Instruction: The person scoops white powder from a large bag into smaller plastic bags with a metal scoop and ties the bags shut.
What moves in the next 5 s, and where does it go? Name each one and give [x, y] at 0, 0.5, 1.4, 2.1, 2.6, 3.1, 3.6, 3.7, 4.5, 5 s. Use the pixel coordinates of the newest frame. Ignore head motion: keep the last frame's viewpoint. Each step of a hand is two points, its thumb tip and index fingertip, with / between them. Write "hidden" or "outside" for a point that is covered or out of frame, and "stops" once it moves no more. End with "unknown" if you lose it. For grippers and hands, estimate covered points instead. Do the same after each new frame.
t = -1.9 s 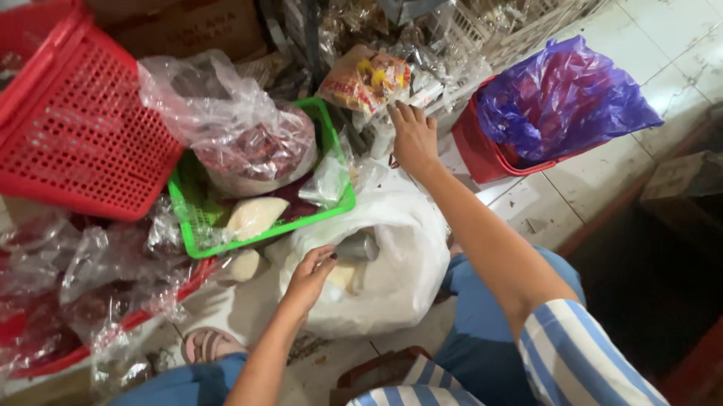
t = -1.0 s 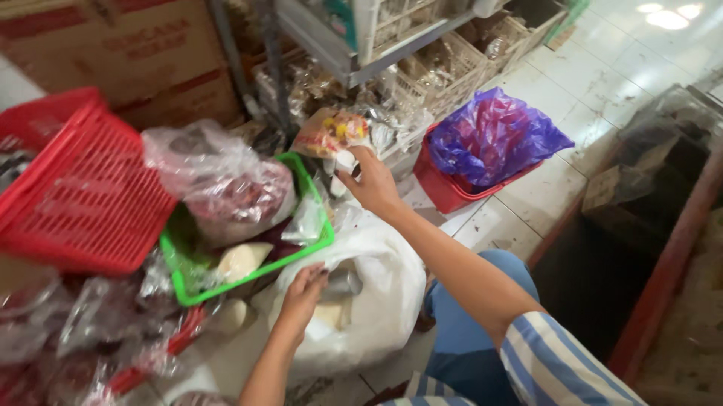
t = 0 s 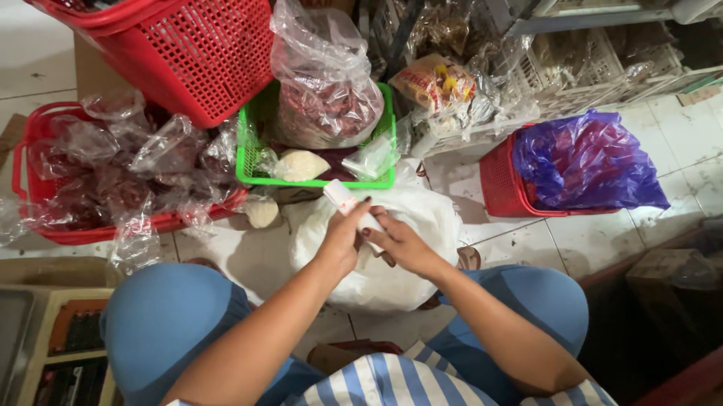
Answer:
folded pack of small plastic bags: [355, 214] [336, 208] [361, 228] [369, 214] [377, 219] [393, 216] [387, 218] [388, 215] [391, 211] [398, 209]
left hand: [367, 205]/[370, 206] [337, 178]/[334, 186] [244, 144]/[246, 161] [348, 191]/[349, 189] [350, 186]/[347, 186] [320, 171]/[336, 183] [345, 193]/[346, 191] [357, 200]/[354, 193] [334, 187]/[329, 186] [368, 186]/[361, 164]
right hand: [366, 233]/[361, 217] [346, 229]/[341, 205] [382, 247]/[383, 253] [389, 231]/[377, 229] [399, 232]/[395, 244] [418, 234]/[411, 243] [415, 237]/[412, 247] [415, 237]/[413, 249] [418, 219]/[407, 226] [400, 229]/[394, 234]

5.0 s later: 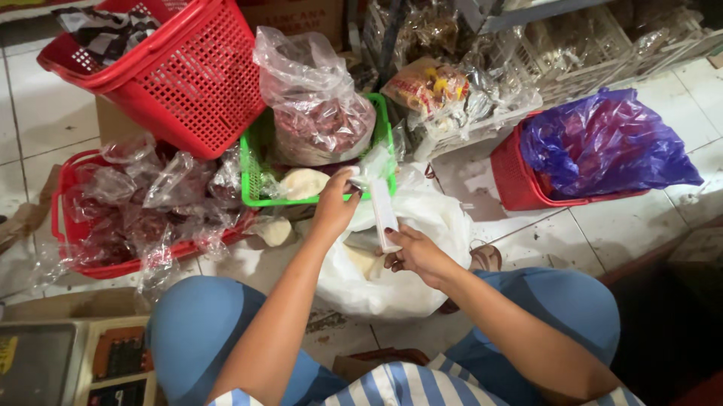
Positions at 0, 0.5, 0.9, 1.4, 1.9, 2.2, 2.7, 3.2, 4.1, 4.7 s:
folded pack of small plastic bags: [384, 214] [374, 212] [377, 230] [356, 218] [328, 171] [350, 172] stops
small clear plastic bag: hidden hidden hidden [393, 226] [423, 208] [388, 220] [376, 224] [381, 214] [434, 180] [389, 213]
left hand: [358, 192]/[348, 171] [381, 213]/[381, 209] [364, 206]/[373, 206] [354, 199]/[358, 194] [314, 178]/[321, 171] [394, 235]/[388, 199] [354, 219]/[357, 215] [347, 220]/[344, 211] [276, 177]/[277, 179] [380, 226]/[380, 219]
right hand: [389, 234]/[385, 238] [389, 231]/[387, 235] [392, 217]/[402, 229] [416, 203]/[416, 203] [450, 188]/[439, 192] [391, 216]/[392, 217] [397, 222]/[396, 217] [418, 224]/[420, 217] [468, 178]/[464, 172] [409, 203]/[412, 202]

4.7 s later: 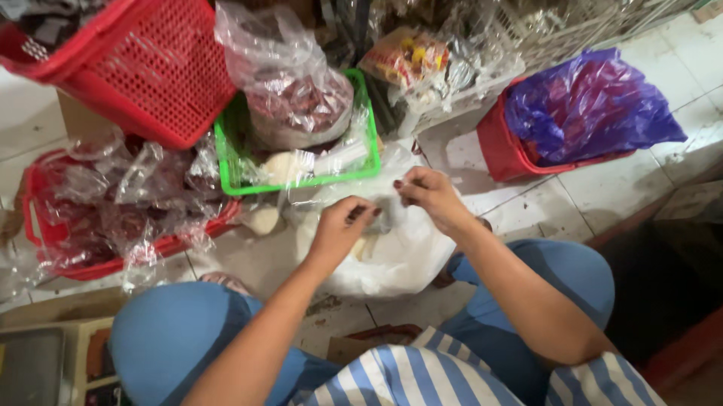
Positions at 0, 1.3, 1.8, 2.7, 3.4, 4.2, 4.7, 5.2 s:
small clear plastic bag: [382, 198] [369, 211] [367, 207] [375, 214] [375, 201] [304, 201] [315, 208] [312, 208]
metal scoop: [380, 218] [380, 218] [380, 218] [380, 218] [380, 218] [364, 228] [368, 238] [390, 208]
left hand: [373, 213]/[373, 206] [353, 196]/[352, 197] [355, 215]/[350, 207] [359, 220]/[357, 211] [367, 213]/[365, 206] [311, 207]/[308, 199] [311, 208]/[312, 200] [312, 209]/[313, 201]
right hand: [402, 188]/[405, 187] [386, 216]/[391, 215] [388, 193]/[383, 196] [382, 208]/[372, 209] [391, 184]/[388, 173] [376, 215]/[385, 213] [366, 227]/[369, 224] [387, 214]/[390, 208]

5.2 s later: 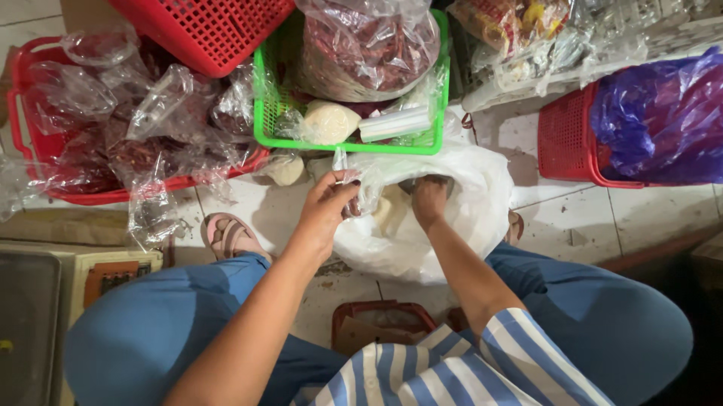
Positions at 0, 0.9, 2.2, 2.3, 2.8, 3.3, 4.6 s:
small clear plastic bag: [355, 186] [383, 179] [434, 211] [435, 211] [429, 210] [394, 192] [380, 206]
metal scoop: [425, 185] [402, 208] [466, 233] [467, 235] [451, 229] [435, 202] [377, 214]
left hand: [355, 188]/[357, 177] [384, 176]/[384, 171] [441, 201]/[451, 182] [443, 204]/[451, 185] [428, 203]/[436, 178] [389, 184]/[391, 156] [374, 206]/[372, 178]
right hand: [416, 188]/[421, 182] [424, 201]/[427, 207] [483, 237]/[502, 225] [480, 235]/[501, 223] [462, 229]/[478, 215] [454, 211]/[460, 200] [382, 215]/[384, 210]

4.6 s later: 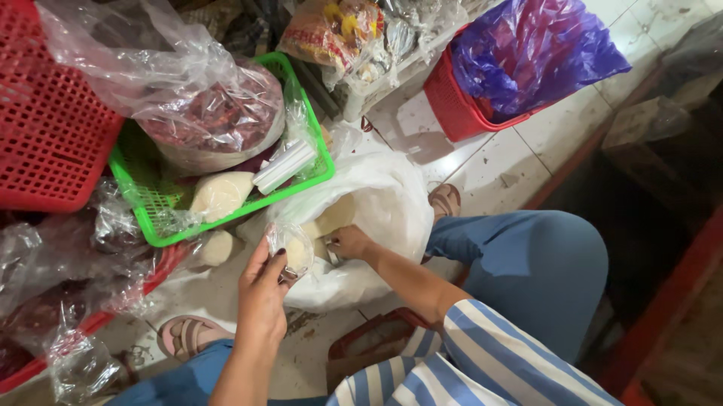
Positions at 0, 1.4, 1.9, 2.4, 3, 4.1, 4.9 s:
small clear plastic bag: [291, 250] [323, 250] [324, 246] [319, 241] [328, 246] [320, 233] [318, 239]
metal scoop: [325, 247] [351, 227] [338, 246] [359, 209] [359, 238] [339, 240] [339, 240]
left hand: [283, 255]/[274, 229] [317, 232]/[310, 201] [319, 230]/[313, 199] [313, 232]/[304, 198] [315, 229]/[304, 197] [328, 263]/[290, 213] [296, 240]/[303, 232]
right hand: [329, 246]/[331, 240] [374, 219]/[383, 207] [348, 239]/[361, 222] [373, 199]/[382, 196] [363, 240]/[366, 231] [342, 232]/[331, 223] [321, 254]/[319, 245]

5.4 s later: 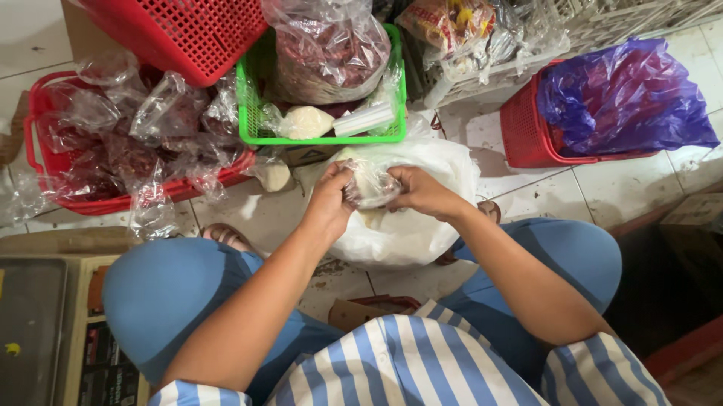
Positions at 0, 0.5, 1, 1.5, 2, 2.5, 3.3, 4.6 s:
small clear plastic bag: [369, 184] [370, 206] [392, 188] [383, 194] [357, 178] [331, 174] [334, 180] [383, 188]
metal scoop: [392, 199] [392, 199] [392, 199] [392, 199] [392, 199] [376, 202] [380, 205] [409, 184]
left hand: [349, 170]/[351, 164] [373, 181]/[370, 182] [375, 188]/[375, 188] [364, 184]/[365, 183] [336, 156]/[335, 163] [315, 158]/[316, 163] [323, 164]/[320, 169] [382, 167]/[388, 158]
right hand: [387, 207]/[376, 190] [387, 178]/[383, 178] [409, 163]/[404, 166] [405, 166]/[397, 168] [388, 176]/[384, 180] [380, 203]/[391, 193] [385, 190]/[390, 194] [425, 173]/[448, 164]

